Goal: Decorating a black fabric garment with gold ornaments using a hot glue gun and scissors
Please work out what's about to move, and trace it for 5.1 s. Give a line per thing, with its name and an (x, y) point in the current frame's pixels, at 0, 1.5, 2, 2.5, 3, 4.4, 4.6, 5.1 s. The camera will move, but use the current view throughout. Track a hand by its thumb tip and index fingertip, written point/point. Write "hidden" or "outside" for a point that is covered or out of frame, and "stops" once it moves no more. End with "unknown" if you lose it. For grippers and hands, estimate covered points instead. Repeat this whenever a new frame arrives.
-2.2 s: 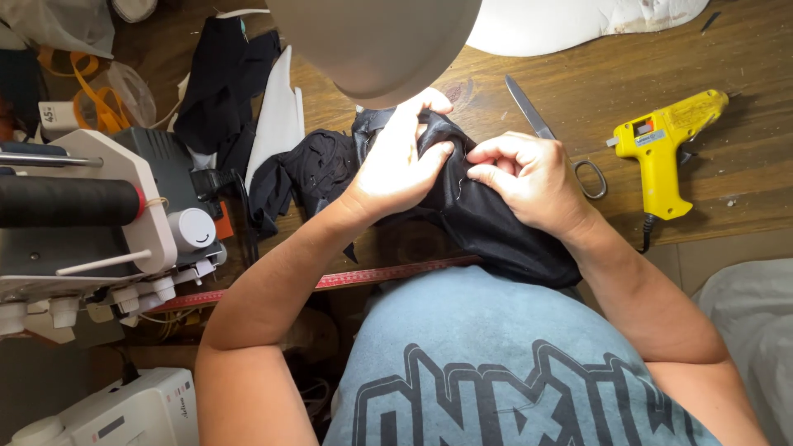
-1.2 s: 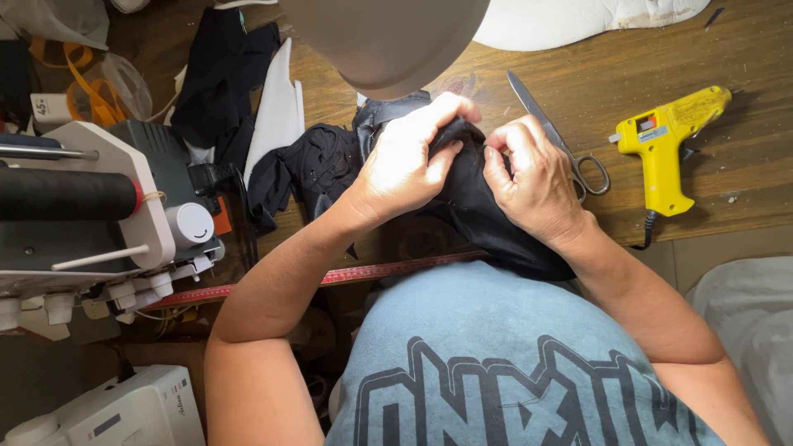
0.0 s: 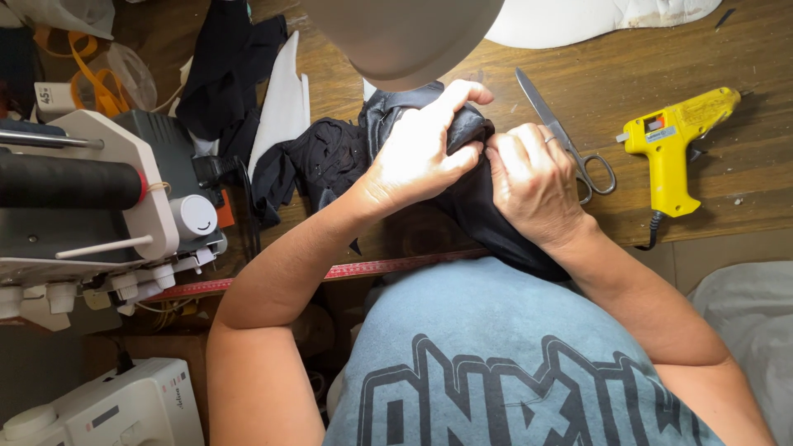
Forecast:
black satin garment: (475, 192) (477, 185) (474, 183) (473, 184) (484, 188) (477, 185) (484, 182) (488, 183)
yellow hot glue gun: (672, 138) (672, 138) (672, 138) (672, 138) (672, 138) (672, 138) (672, 138) (700, 148)
left hand: (471, 149)/(486, 100) (479, 152)/(489, 98) (479, 129)/(480, 118) (471, 146)/(478, 94) (498, 116)/(469, 131) (463, 132)/(480, 132) (461, 130)/(480, 133) (469, 127)/(474, 126)
right hand: (491, 145)/(498, 148) (507, 144)/(508, 141) (495, 151)/(496, 141) (494, 144)/(495, 145) (505, 139)/(502, 140) (504, 163)/(487, 159) (547, 164)/(542, 151) (674, 183)/(718, 161)

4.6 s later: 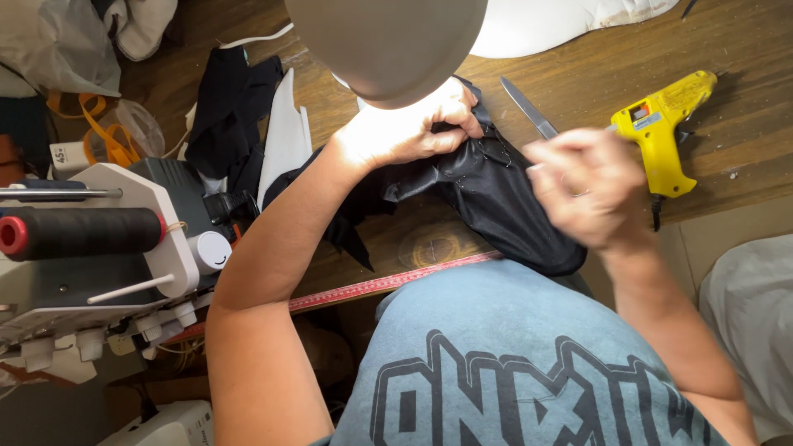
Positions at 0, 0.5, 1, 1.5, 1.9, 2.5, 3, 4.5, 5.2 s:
yellow hot glue gun: (657, 123) (691, 126) (566, 172) (561, 170) (559, 168) (657, 130) stops
left hand: (461, 136)/(478, 136) (467, 132)/(472, 130) (464, 131)/(471, 130) (463, 129)/(470, 129) (462, 129)/(467, 130) (459, 134)/(469, 131) (460, 136)/(468, 129) (459, 140)/(474, 143) (461, 135)/(463, 144)
right hand: (547, 158)/(541, 145) (671, 163)/(710, 136) (540, 203)/(543, 177) (532, 199)/(537, 171) (532, 199)/(536, 171) (639, 159)/(669, 155) (520, 174)/(527, 140) (509, 169)/(489, 159) (525, 185)/(498, 186)

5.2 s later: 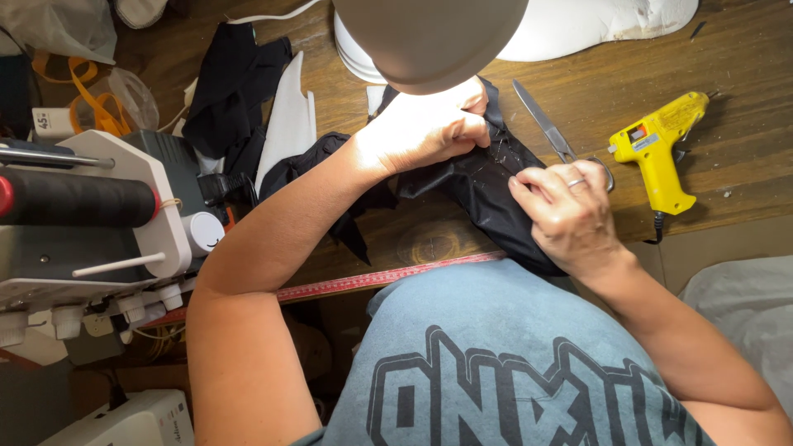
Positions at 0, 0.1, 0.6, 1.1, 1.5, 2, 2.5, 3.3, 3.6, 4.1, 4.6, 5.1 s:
black satin garment: (488, 181) (492, 181) (469, 176) (473, 164) (488, 170) (481, 159) (481, 159) (481, 159) (481, 159) (481, 159) (478, 168) (483, 178)
left hand: (478, 131)/(480, 139) (479, 131)/(483, 139) (487, 142)/(497, 137) (472, 136)/(480, 135) (505, 142)/(500, 133) (577, 272)/(540, 251) (601, 284)/(596, 275) (626, 315)/(604, 307) (578, 296)/(592, 303) (463, 198)/(458, 172) (428, 109)/(425, 93) (484, 109)/(453, 115)
right hand: (538, 186)/(511, 185) (567, 201)/(539, 204) (494, 210)/(510, 156) (505, 192)/(536, 150) (590, 232)/(609, 216) (594, 247)/(581, 231) (591, 283)/(600, 262) (690, 294)/(662, 305) (604, 275)/(618, 219) (530, 200)/(523, 172) (530, 154)/(536, 145) (537, 159)/(528, 149)

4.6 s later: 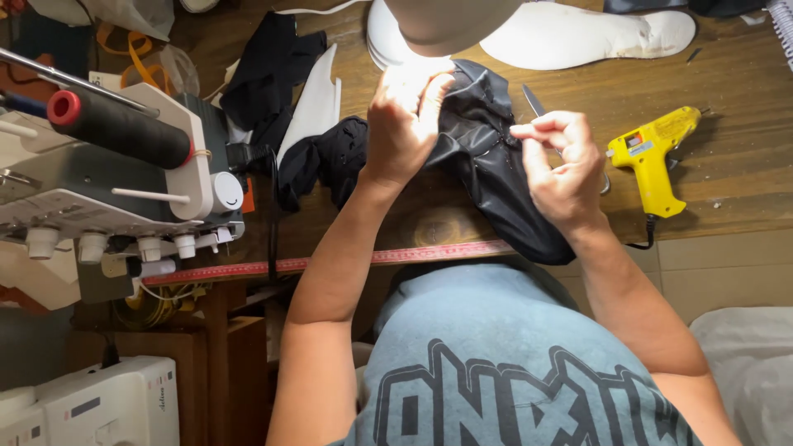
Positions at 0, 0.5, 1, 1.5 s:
black satin garment: (486, 151) (489, 161) (501, 159) (530, 134)
left hand: (446, 81)/(445, 68) (496, 88)/(468, 92) (462, 72)/(462, 77) (647, 217)/(666, 216)
right hand: (534, 134)/(540, 125) (540, 138)/(532, 126) (583, 188)/(597, 181) (667, 232)/(654, 235)

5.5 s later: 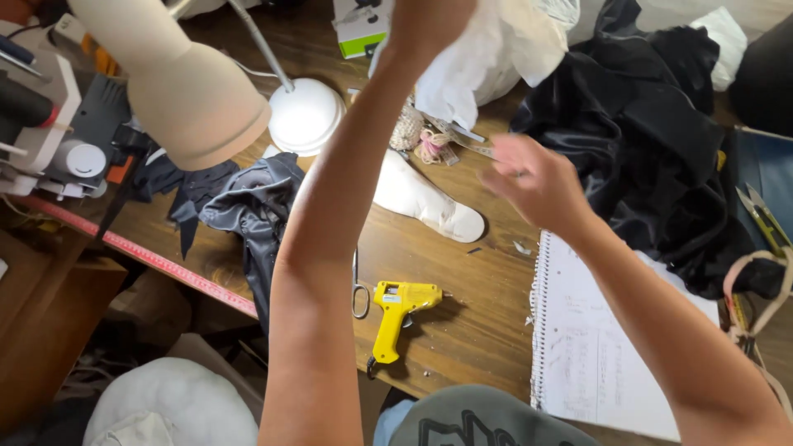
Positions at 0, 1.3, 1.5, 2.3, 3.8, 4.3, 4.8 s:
white plastic bag: (489, 56) (497, 56) (505, 69) (483, 64) hidden hidden (498, 174)
gold ornament trim: hidden hidden hidden (474, 78) hidden hidden (602, 289)
left hand: outside/(468, 1) (435, 97)/(452, 59) (408, 71)/(426, 32) (433, 63)/(433, 37) unknown
right hand: (480, 178)/(497, 143) (525, 145)/(524, 143) (529, 175)/(526, 170) (517, 93)/(514, 57) unknown

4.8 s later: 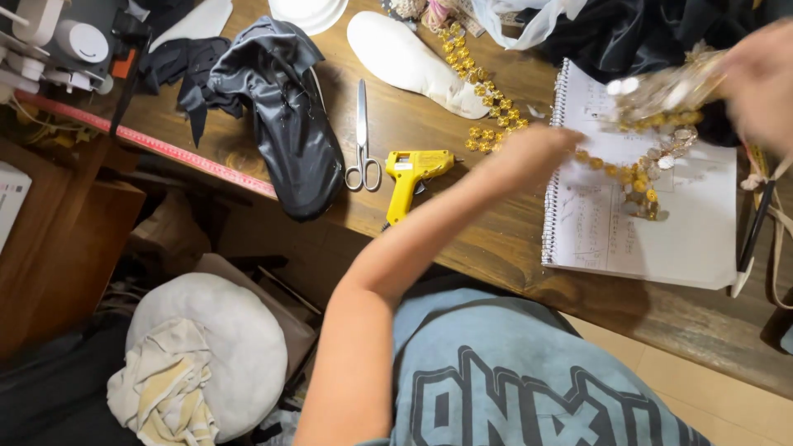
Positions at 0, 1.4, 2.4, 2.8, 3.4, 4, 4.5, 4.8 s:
metal scissors: (362, 142) (362, 142) (362, 142) (362, 142) (333, 165) (336, 203) (489, 346) (478, 315)
gold ornament trim: (632, 136) (627, 153) (612, 155) (575, 170) (551, 207) (551, 207) (551, 207) (556, 194)
left hand: (550, 152)/(586, 145) (496, 219)/(490, 221) (456, 249)/(459, 237) (395, 281)/(396, 270) (292, 258)/(292, 245) (303, 224)/(295, 206) (434, 273)/(437, 254) (465, 278)/(456, 249)
right hand: (721, 65)/(712, 74) (517, 227)/(515, 211) (499, 237)/(501, 232) (432, 227)/(433, 226) (360, 193)/(359, 181) (362, 233)/(369, 208) (494, 377)/(494, 367) (484, 345)/(483, 337)

